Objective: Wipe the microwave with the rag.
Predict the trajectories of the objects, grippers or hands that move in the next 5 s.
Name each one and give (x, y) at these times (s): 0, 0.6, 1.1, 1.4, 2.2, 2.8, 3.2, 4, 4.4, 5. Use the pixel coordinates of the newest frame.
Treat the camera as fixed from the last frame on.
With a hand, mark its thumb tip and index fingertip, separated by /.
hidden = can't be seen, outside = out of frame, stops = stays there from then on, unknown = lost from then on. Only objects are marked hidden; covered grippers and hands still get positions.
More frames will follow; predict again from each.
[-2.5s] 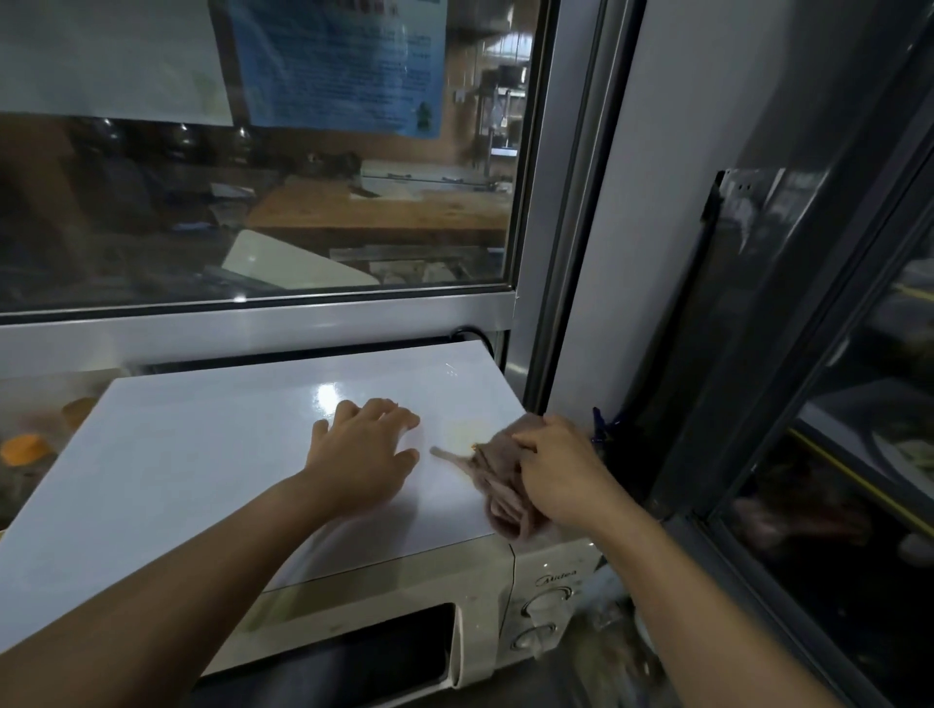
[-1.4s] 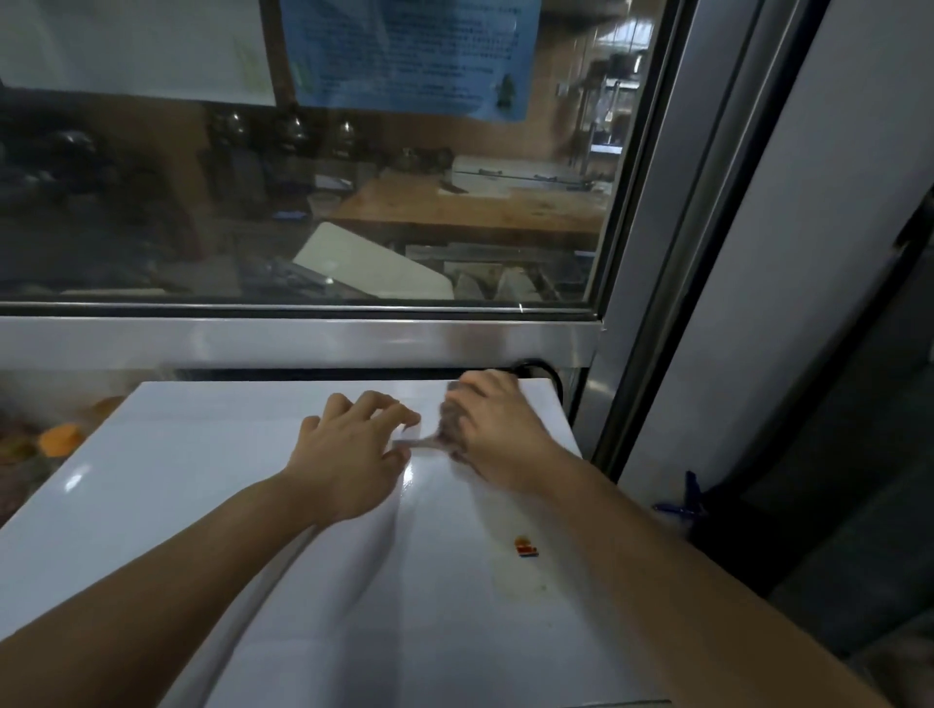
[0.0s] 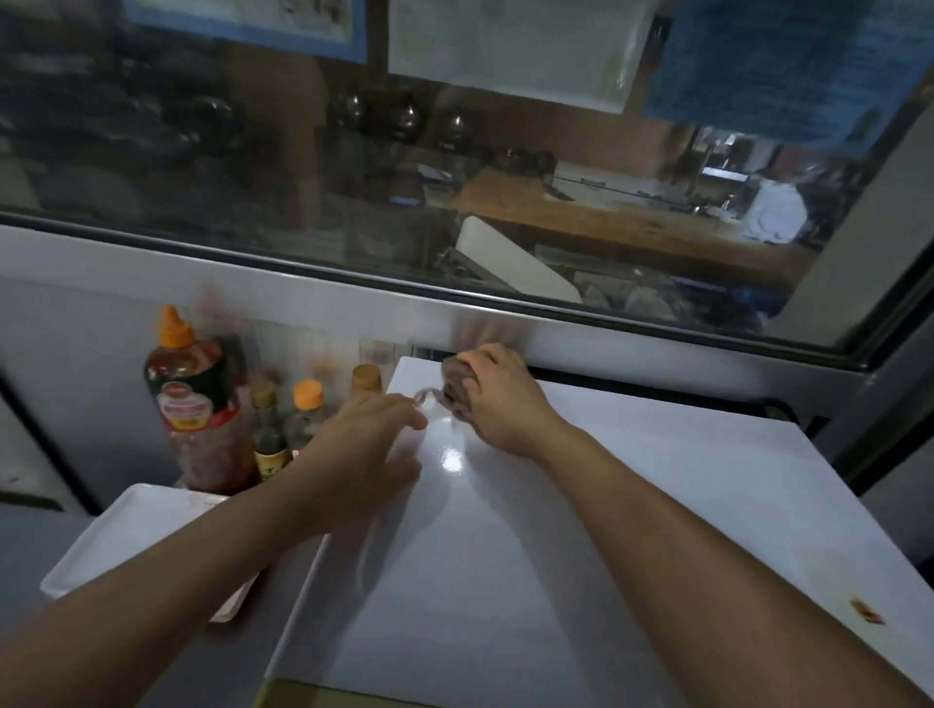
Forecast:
brownish-grey rag: (458, 387) (401, 381) (367, 509) (424, 416) (560, 498) (676, 452) (751, 529) (835, 497) outside (711, 572)
left hand: (425, 452)/(435, 412) (381, 485)/(382, 413) (332, 497)/(332, 444) (353, 490)/(364, 434) (475, 497)/(482, 436) (575, 506)/(581, 458) (664, 525)/(674, 472) (786, 600)/(752, 533) (698, 624)/(702, 555) (529, 613)/(529, 553)
right hand: (466, 373)/(458, 355) (403, 360)/(383, 355) (368, 469)/(328, 471) (428, 411)/(408, 392) (574, 501)/(537, 481) (685, 449)/(650, 413) (769, 530)/(722, 484) (853, 502)/(822, 452) outside/(888, 595) (734, 586)/(681, 526)

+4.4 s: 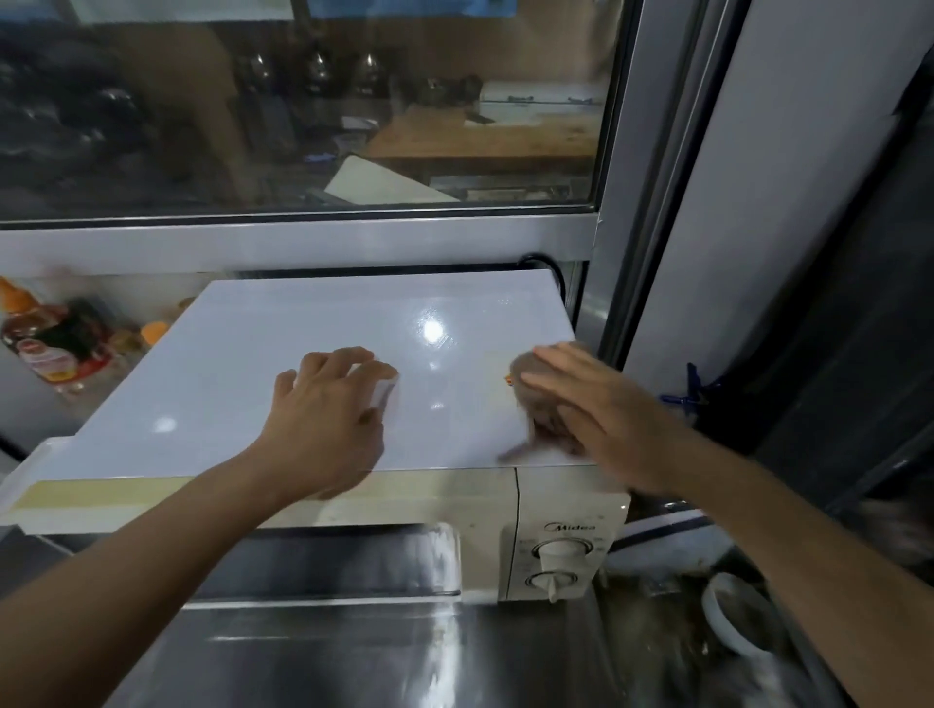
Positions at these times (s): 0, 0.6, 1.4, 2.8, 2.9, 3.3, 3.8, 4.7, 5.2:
brownish-grey rag: (541, 403) (396, 374) (178, 439) (46, 465) (26, 501) (224, 477) (163, 473) (475, 463) (543, 472)
left hand: (373, 406)/(393, 364) (243, 419)/(260, 386) (106, 451)/(111, 410) outside outside (2, 511)/(24, 445) (61, 527)/(79, 450) (331, 502)/(370, 443) (389, 506)/(429, 452)
right hand: (556, 399)/(521, 361) (408, 378)/(376, 347) (187, 455)/(158, 421) (24, 459)/(63, 468) (9, 508)/(41, 494) (226, 517)/(226, 445) (168, 520)/(171, 448) (473, 507)/(482, 443) (515, 503)/(532, 440)

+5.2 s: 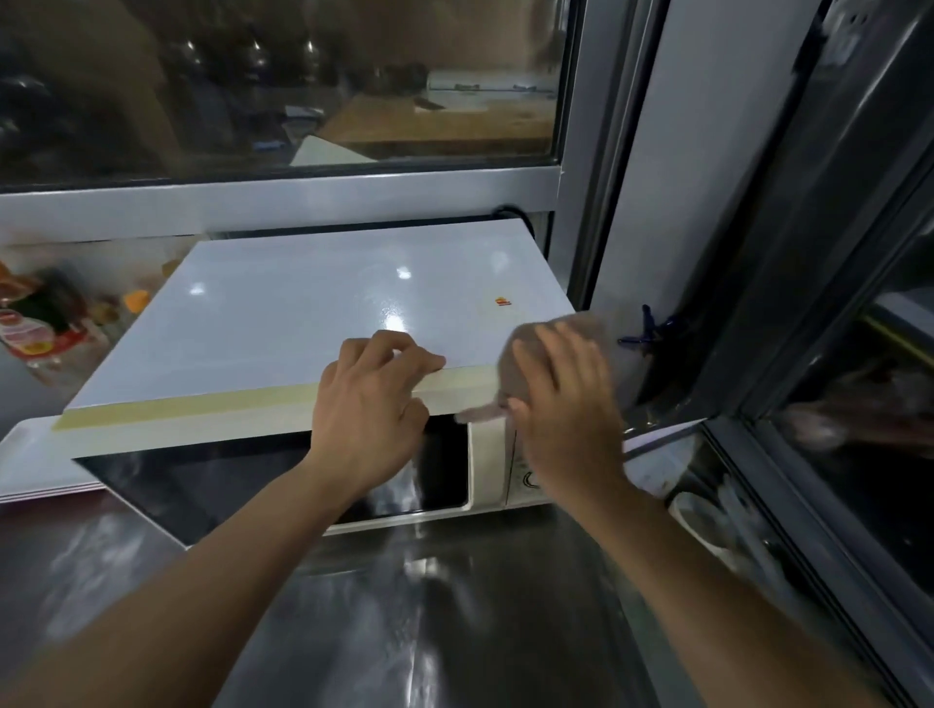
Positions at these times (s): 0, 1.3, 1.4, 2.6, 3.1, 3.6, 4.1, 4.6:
brownish-grey rag: (534, 365) (580, 373) (577, 384) (495, 428) (484, 500) (491, 478) (583, 376) (570, 425)
right hand: (513, 393)/(523, 341) (547, 399)/(601, 351) (540, 405)/(594, 361) (469, 433)/(488, 410) (470, 499)/(492, 489) (467, 485)/(498, 471) (562, 403)/(593, 379) (564, 429)/(575, 416)

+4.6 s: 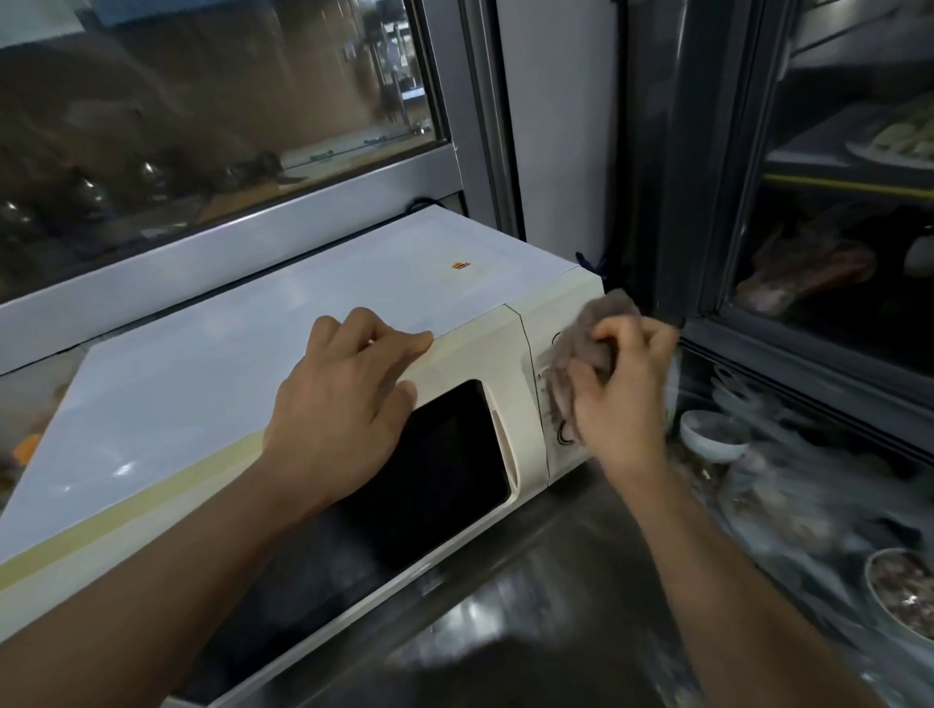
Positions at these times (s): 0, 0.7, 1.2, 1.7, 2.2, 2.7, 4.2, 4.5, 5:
brownish-grey rag: (585, 350) (609, 380) (565, 409) (614, 397) (606, 420) (564, 409) (605, 413) (606, 438) (562, 499)
right hand: (580, 358)/(587, 336) (601, 341)/(616, 337) (554, 427)/(547, 415) (610, 361)/(613, 357) (598, 395)/(601, 389) (561, 435)/(556, 398) (588, 388)/(611, 375) (592, 410)/(607, 409) (567, 463)/(573, 458)

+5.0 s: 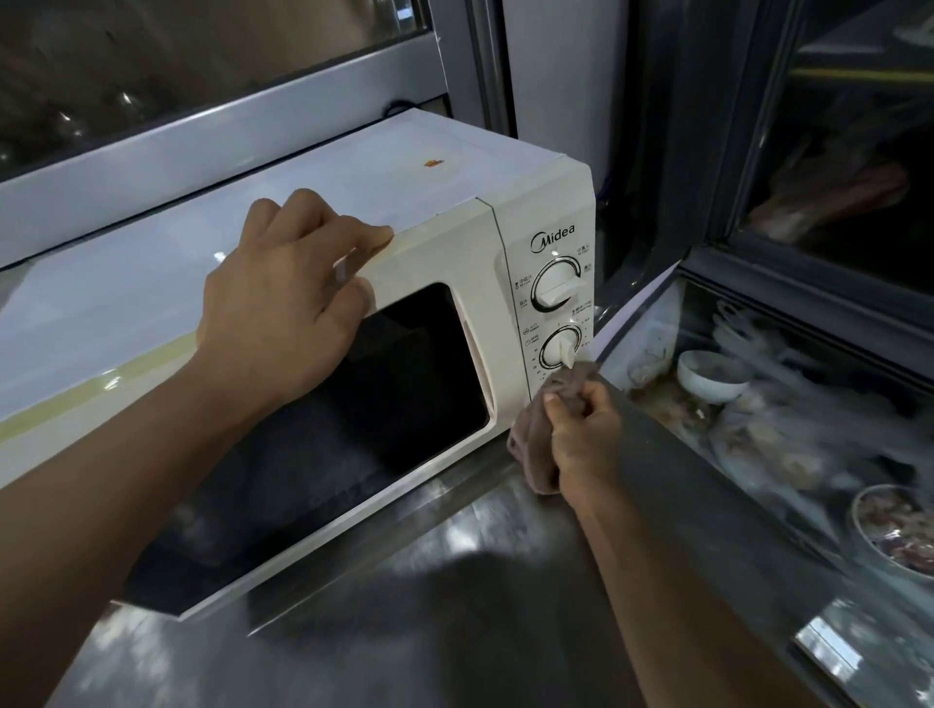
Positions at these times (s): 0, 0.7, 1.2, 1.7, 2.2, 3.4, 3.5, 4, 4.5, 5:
brownish-grey rag: (544, 426) (527, 432) (508, 432) (487, 285) (507, 371) (468, 462) (469, 466) (422, 479) (444, 463) (447, 472)
left hand: (357, 272)/(381, 220) (356, 271)/(380, 219) (354, 271)/(378, 220) (357, 272)/(380, 217) (355, 271)/(381, 217) (352, 270)/(377, 218) (351, 269)/(378, 214) (42, 406)/(56, 326) (6, 438)/(46, 382) (10, 438)/(46, 383)
right hand: (551, 391)/(557, 385) (547, 400)/(551, 396) (497, 429)/(521, 400) (456, 304)/(494, 254) (483, 379)/(523, 343) (475, 447)/(497, 425) (481, 457)/(489, 440) (430, 473)/(446, 447) (453, 446)/(460, 431) (472, 443)/(464, 434)

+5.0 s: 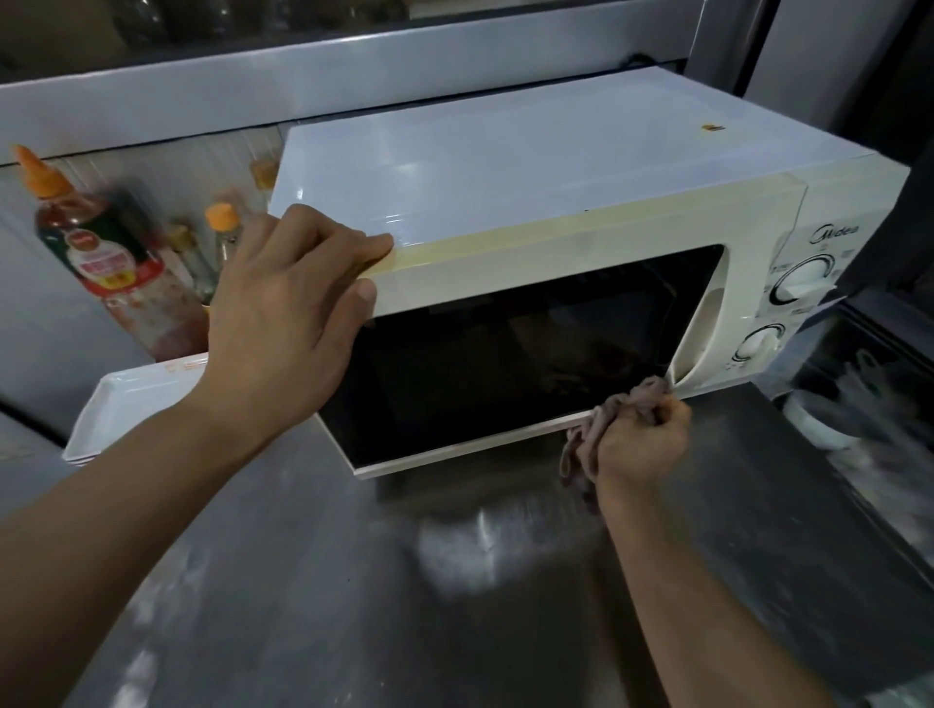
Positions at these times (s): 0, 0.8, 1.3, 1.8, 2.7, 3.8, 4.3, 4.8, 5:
brownish-grey rag: (604, 425) (408, 469) (332, 487) (274, 357) (287, 360) (500, 375) (459, 404) (433, 431) (565, 395)
left hand: (360, 273)/(374, 236) (209, 333)/(284, 263) (207, 317)/(288, 255) (178, 305)/(265, 259) (204, 315)/(274, 270) (262, 294)/(298, 270) (261, 295)/(298, 272) (343, 284)/(393, 244) (410, 256)/(464, 223)
right hand: (635, 406)/(637, 395) (420, 463)/(434, 447) (356, 488)/(348, 470) (272, 373)/(281, 346) (288, 364)/(304, 347) (485, 383)/(547, 349) (447, 410)/(511, 371) (419, 429)/(483, 400) (551, 405)/(612, 389)

